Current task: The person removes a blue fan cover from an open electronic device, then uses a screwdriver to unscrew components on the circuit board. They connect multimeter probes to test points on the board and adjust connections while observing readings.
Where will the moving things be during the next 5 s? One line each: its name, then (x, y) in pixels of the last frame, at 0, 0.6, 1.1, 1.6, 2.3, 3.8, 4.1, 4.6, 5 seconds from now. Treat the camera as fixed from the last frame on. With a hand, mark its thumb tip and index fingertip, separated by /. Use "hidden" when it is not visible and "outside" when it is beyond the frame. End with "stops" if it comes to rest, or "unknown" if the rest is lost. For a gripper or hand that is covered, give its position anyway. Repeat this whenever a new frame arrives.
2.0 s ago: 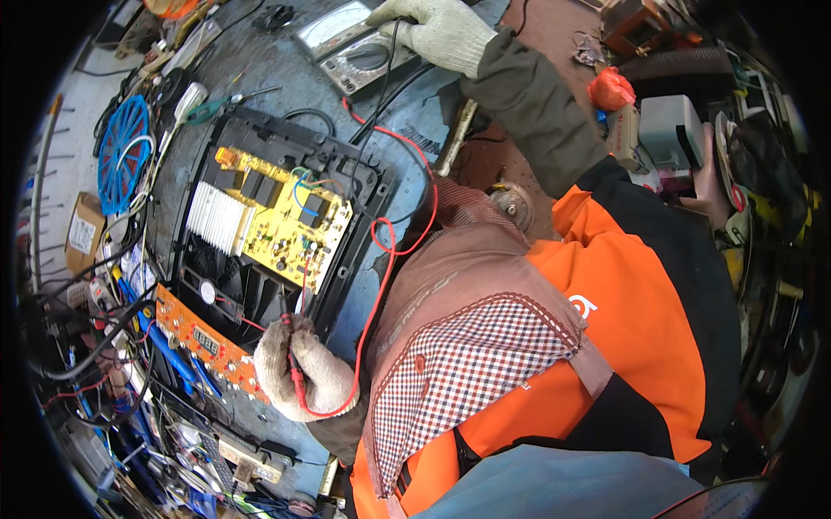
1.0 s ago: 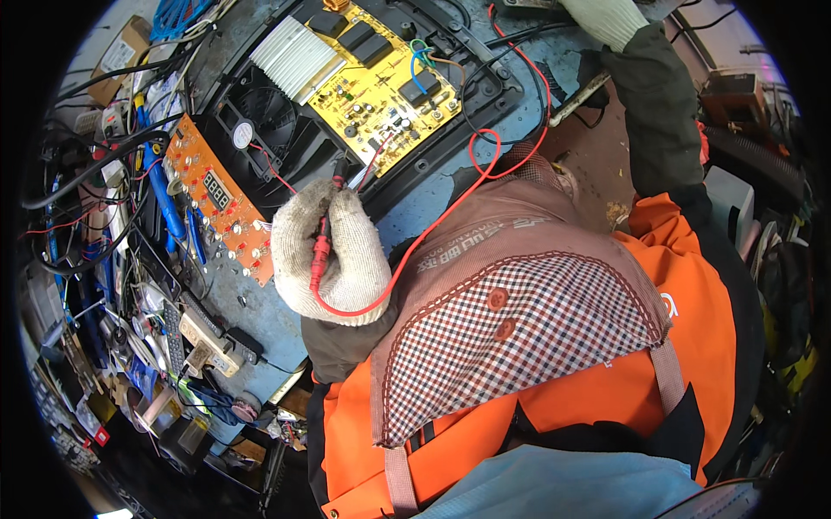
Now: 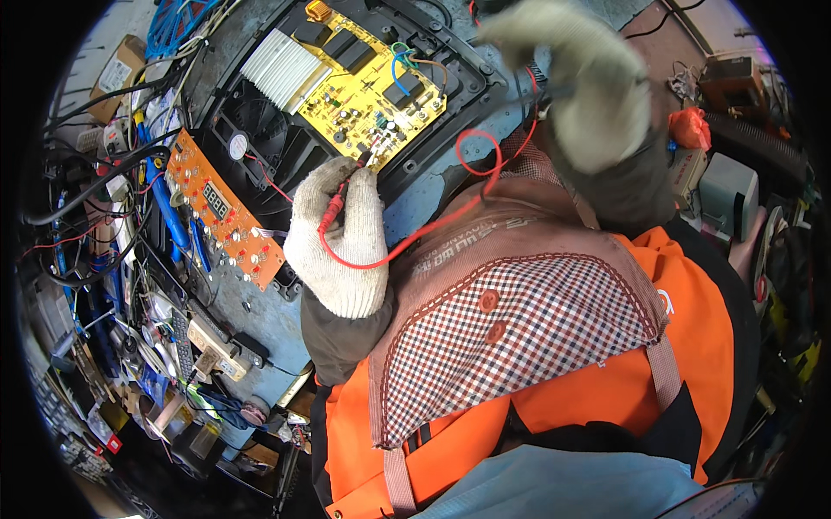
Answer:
red multimeter probe: (336, 204) (343, 197) (343, 197) (341, 197) (339, 200) (347, 194) (344, 188) (353, 161) (354, 166)
black multimeter probe: (551, 93) (453, 148) (454, 151) (443, 155) (447, 152) (454, 148) (447, 152) stops
left hand: (360, 174)/(340, 164) (369, 175)/(351, 159) (370, 176)/(354, 159) (360, 180)/(351, 170) (362, 176)/(352, 165) (369, 169)/(352, 152) (369, 165)/(357, 154) (377, 141)/(360, 141) (379, 144)/(359, 143)
right hand: (528, 64)/(497, 45) (421, 168)/(409, 143) (417, 170)/(409, 149) (412, 171)/(408, 156) (413, 168)/(407, 151) (415, 164)/(405, 144) (421, 159)/(403, 143) (412, 171)/(400, 151) (412, 170)/(401, 152)

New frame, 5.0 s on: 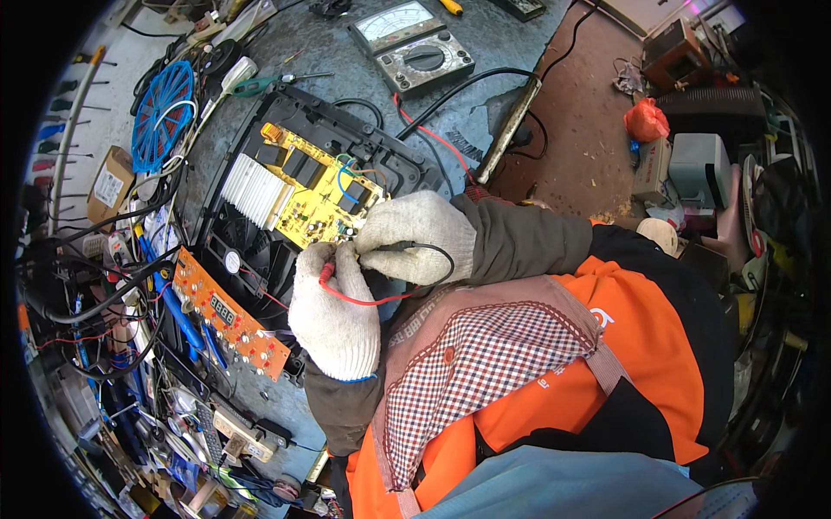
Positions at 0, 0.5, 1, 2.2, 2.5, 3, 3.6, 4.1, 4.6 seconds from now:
red multimeter probe: (327, 271) (358, 254) (368, 244) (370, 242) (368, 244) (367, 248) (363, 256) (363, 264) (427, 316)
black multimeter probe: (396, 245) (403, 232) (412, 220) (412, 221) (410, 224) (409, 225) (407, 227) (410, 228) (432, 257)
left hand: (342, 249)/(328, 250) (363, 239)/(346, 241) (370, 237)/(348, 242) (371, 235)/(349, 239) (369, 237)/(348, 239) (371, 239)/(349, 240) (367, 242)/(347, 244) (369, 247)/(348, 247) (405, 287)/(407, 245)
right hand: (373, 266)/(361, 253) (381, 246)/(363, 233) (389, 237)/(372, 228) (388, 237)/(373, 226) (387, 239)/(369, 229) (389, 239)/(372, 227) (384, 242)/(369, 232) (383, 243)/(368, 233) (419, 268)/(404, 264)

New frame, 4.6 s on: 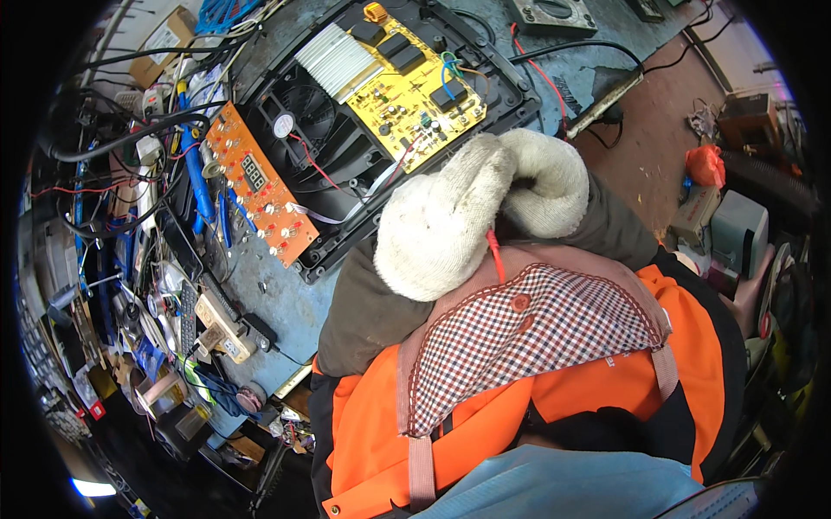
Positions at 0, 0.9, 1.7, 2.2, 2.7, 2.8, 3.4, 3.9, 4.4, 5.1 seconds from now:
red multimeter probe: (491, 239) (508, 249) (315, 314) (312, 289) (373, 311) (386, 308) (397, 288) (389, 289) (364, 291) (358, 289)
black multimeter probe: (508, 184) (524, 246) (317, 305) (348, 304) (380, 302) (391, 299) (395, 297) hidden hidden hidden
black power plug: (610, 114) (606, 117) (604, 118) (603, 117) (605, 119) (602, 119) (609, 134) (606, 133) (607, 109) (611, 105)
left hand: (473, 203)/(500, 156) (519, 248)/(527, 216) (314, 289)/(263, 251) (313, 277)/(263, 229) (370, 271)/(358, 244) (384, 271)/(375, 248) (387, 252)/(376, 242) (381, 252)/(368, 238) (360, 250)/(346, 242) (357, 249)/(340, 242)
right hand: (493, 190)/(485, 177) (615, 114)/(617, 107) (621, 102)/(613, 94) (619, 103)/(612, 95) (623, 101)/(615, 93) (619, 98)/(617, 93) (630, 126)/(617, 112) (627, 121)/(616, 107) (620, 116)/(613, 105) (616, 109)/(615, 94)

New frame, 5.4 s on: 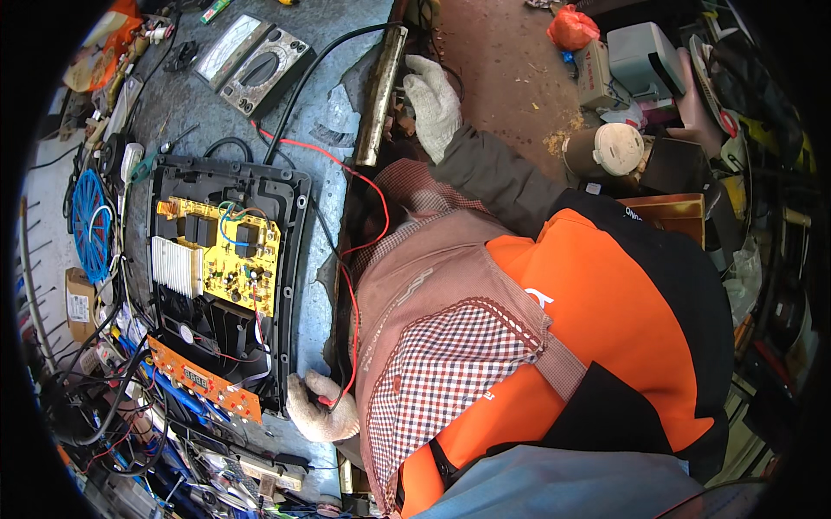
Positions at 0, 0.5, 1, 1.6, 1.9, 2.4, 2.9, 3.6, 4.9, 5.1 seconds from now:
red multimeter probe: (323, 401) (342, 389) (349, 376) stops
left hand: (303, 373)/(287, 378) (319, 366)/(304, 366) (330, 357)/(313, 359) stops
right hand: (408, 81)/(403, 61) (422, 68)/(417, 48) (425, 54)/(424, 34) stops

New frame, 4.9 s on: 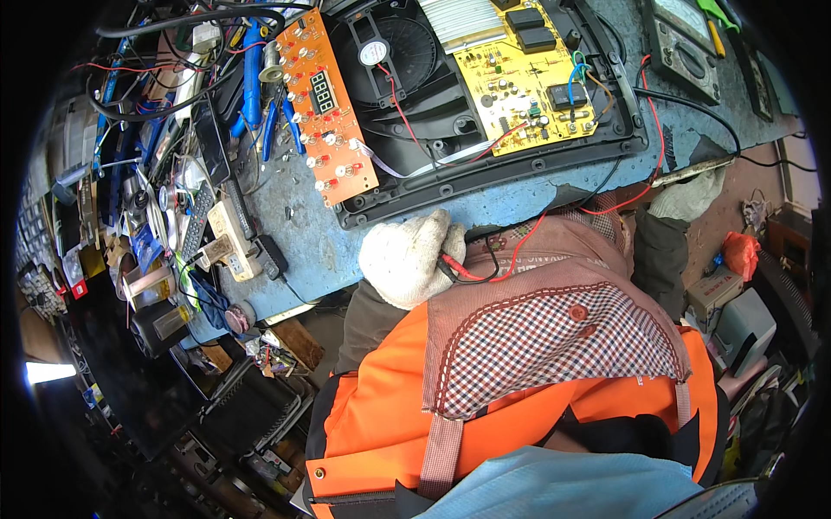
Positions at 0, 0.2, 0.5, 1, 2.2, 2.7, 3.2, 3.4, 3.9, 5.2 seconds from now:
red multimeter probe: (451, 261) (451, 261) (449, 260) (449, 260) (505, 280) (507, 283) (503, 247) (516, 269) (555, 231) (555, 239)
black multimeter probe: (445, 269) (445, 269) (444, 268) (444, 268) hidden (580, 226) (551, 240) (542, 202) (532, 206) (526, 205)
left hand: (455, 232)/(444, 213) (452, 230)/(442, 211) (453, 231)/(444, 213) (453, 229)/(443, 213) (505, 245)/(527, 196) (544, 250)/(562, 199) (517, 247)/(524, 177) (495, 258)/(517, 192) (388, 198)/(325, 163) (351, 190)/(291, 166)
right hand: (708, 172)/(718, 161) (710, 172)/(718, 159) (709, 171)/(716, 159) (709, 169)/(716, 157) (526, 272)/(496, 263) (616, 271)/(618, 242) (546, 251)/(534, 218) (535, 252)/(518, 230) (535, 224)/(521, 206) (547, 234)/(525, 217)

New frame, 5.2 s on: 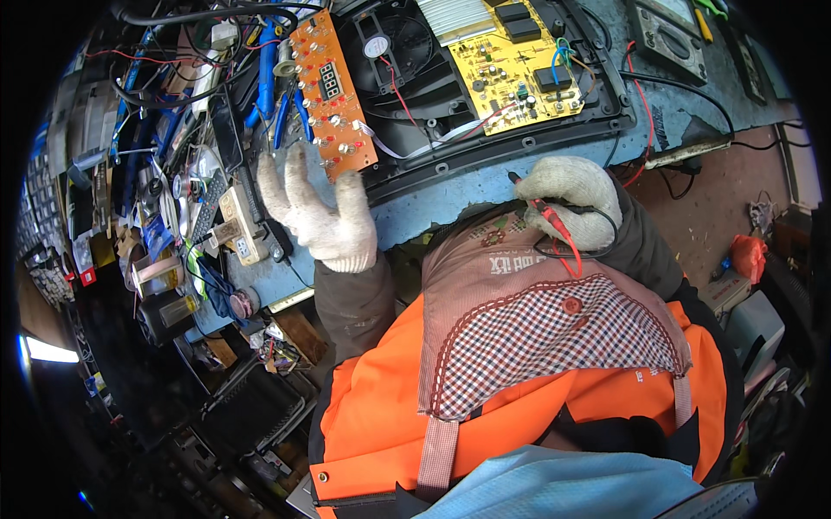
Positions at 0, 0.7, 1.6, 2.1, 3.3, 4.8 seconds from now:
red multimeter probe: (549, 215) (551, 216) (549, 217) (548, 218) (547, 218) (532, 225)
left hand: (354, 171)/(299, 148) (353, 175)/(300, 151) (345, 177)/(315, 152) (349, 182)/(321, 154) (353, 179)/(326, 148) (350, 174)/(328, 144)
right hand: (541, 212)/(518, 193) (540, 213)/(519, 194) (539, 216)/(517, 195) (539, 221)/(517, 198) (536, 223)/(515, 198) (527, 226)/(506, 199)

